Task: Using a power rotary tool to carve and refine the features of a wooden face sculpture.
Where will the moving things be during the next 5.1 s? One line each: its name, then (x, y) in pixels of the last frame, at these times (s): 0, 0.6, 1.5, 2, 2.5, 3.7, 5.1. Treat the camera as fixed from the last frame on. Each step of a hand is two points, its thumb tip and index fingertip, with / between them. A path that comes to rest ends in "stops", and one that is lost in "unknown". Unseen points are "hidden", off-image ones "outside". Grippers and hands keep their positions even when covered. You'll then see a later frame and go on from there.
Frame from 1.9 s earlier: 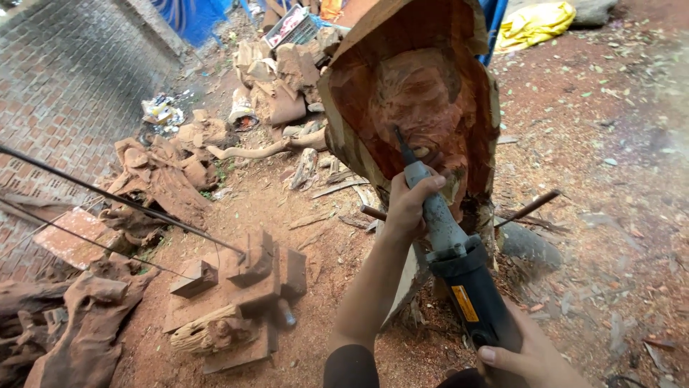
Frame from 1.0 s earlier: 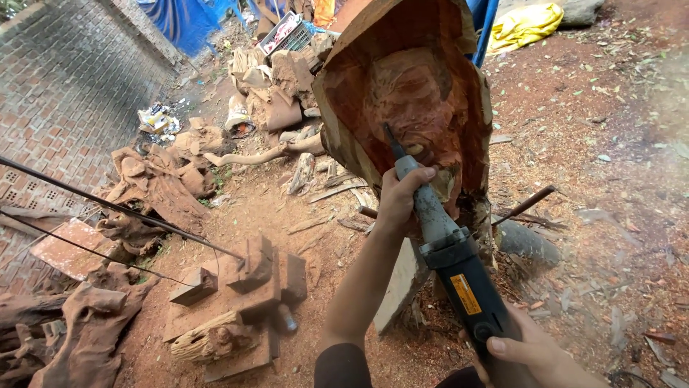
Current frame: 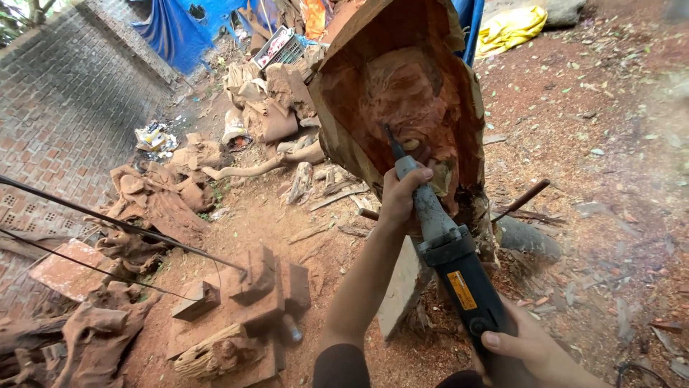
black and grey rotary carving tool: (447, 250) (435, 246) (446, 232) (453, 237) (452, 234) (435, 231) (490, 237)
left hand: (430, 172)/(422, 174) (422, 169)/(419, 172) (420, 159)/(413, 165) (427, 165)/(418, 170) (420, 160)/(413, 163) (413, 152)/(402, 165) (471, 155)/(461, 150)
right hand: (482, 329)/(461, 290) (463, 326)/(453, 295) (488, 305)/(468, 277) (496, 316)/(476, 277) (498, 313)/(475, 288) (486, 326)/(467, 300) (522, 320)/(506, 273)

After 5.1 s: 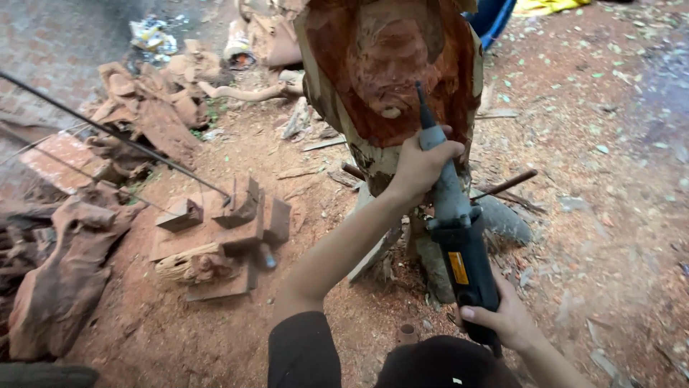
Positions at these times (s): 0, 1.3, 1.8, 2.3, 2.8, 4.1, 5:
black and grey rotary carving tool: (456, 228) (446, 226) (449, 224) (450, 220) (463, 220) (524, 182) (520, 167)
left hand: (460, 144)/(454, 134) (440, 148)/(435, 142) (448, 147)/(446, 132) (454, 140)/(449, 132) (462, 142)/(455, 129) (480, 107)/(464, 111) (472, 98)/(463, 106)
right hand: (461, 309)/(464, 263) (457, 306)/(455, 262) (457, 302)/(455, 260) (461, 293)/(453, 251) (478, 294)/(465, 250) (583, 243)/(554, 192) (590, 227)/(554, 173)

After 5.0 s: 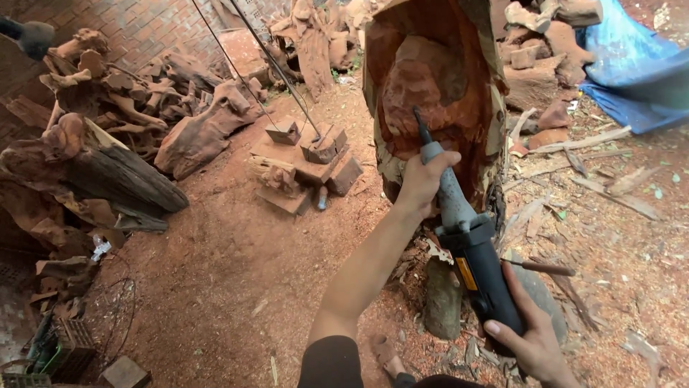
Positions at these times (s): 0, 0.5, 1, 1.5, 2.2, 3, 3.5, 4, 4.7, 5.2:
black and grey rotary carving tool: (467, 235) (468, 233) (473, 239) (471, 237) (471, 234) (476, 251) (342, 310) (260, 311) (287, 256) (295, 232)
left hand: (457, 154)/(454, 158) (458, 154)/(450, 158) (462, 160)/(453, 162) (458, 159)/(446, 165) (461, 156)/(450, 161) (458, 181)/(452, 175) (323, 267)/(314, 273) (247, 280)/(246, 278) (286, 220)/(283, 220) (309, 200)/(307, 196)
right hand: (488, 320)/(507, 264) (489, 319)/(507, 261) (495, 322)/(511, 267) (493, 320)/(508, 262) (493, 319)/(512, 261) (500, 340)/(512, 281) (381, 364)/(379, 319) (283, 341)/(288, 322) (297, 288)/(308, 270) (286, 272)/(310, 257)

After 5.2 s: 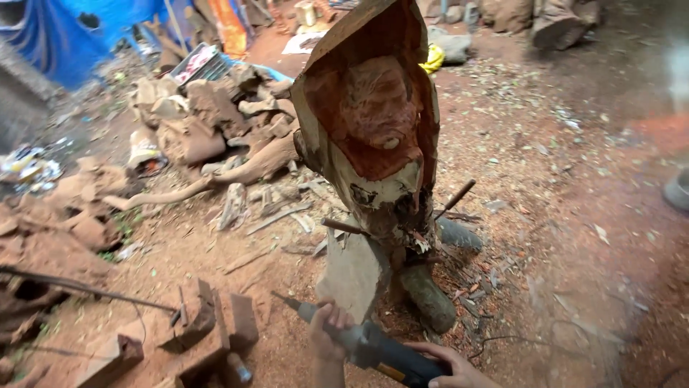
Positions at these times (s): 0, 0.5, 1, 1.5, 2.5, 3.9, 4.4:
black and grey rotary carving tool: (366, 344) (391, 329) (447, 293) (448, 261) (421, 232) (445, 272) (446, 241)
left hand: (334, 305)/(330, 304) (376, 280)/(371, 277) (433, 243)/(431, 241) (431, 197)/(418, 193) (410, 164)/(403, 173) (426, 218)/(418, 212) (429, 171)/(412, 174)
right hand: (428, 373)/(404, 344) outside/(427, 342) (495, 345)/(474, 308) (490, 332)/(481, 274) (448, 309)/(460, 255) (494, 347)/(460, 280) (488, 317)/(463, 267)

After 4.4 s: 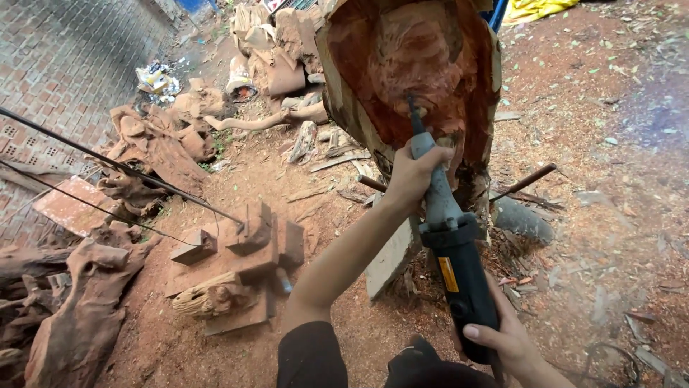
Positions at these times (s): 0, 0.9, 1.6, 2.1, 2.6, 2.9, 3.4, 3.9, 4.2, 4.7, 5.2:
black and grey rotary carving tool: (450, 234) (438, 233) (449, 229) (449, 228) (452, 223) (449, 222) (462, 225) (469, 224) (476, 225) (473, 227) (480, 223)
left hand: (453, 152)/(436, 151) (439, 155)/(423, 147) (448, 155)/(438, 160) (445, 150)/(431, 151) (447, 146)/(433, 145) (444, 146)/(434, 145) (463, 145)/(450, 148) (464, 147)/(447, 140) (472, 147)/(464, 135) (469, 149)/(462, 138) (476, 145)/(461, 146)
right hand: (466, 324)/(467, 264) (447, 326)/(454, 257) (464, 323)/(465, 257) (469, 322)/(467, 256) (473, 318)/(467, 251) (468, 315)/(467, 252) (476, 319)/(474, 254) (492, 319)/(485, 250) (499, 318)/(489, 254) stops

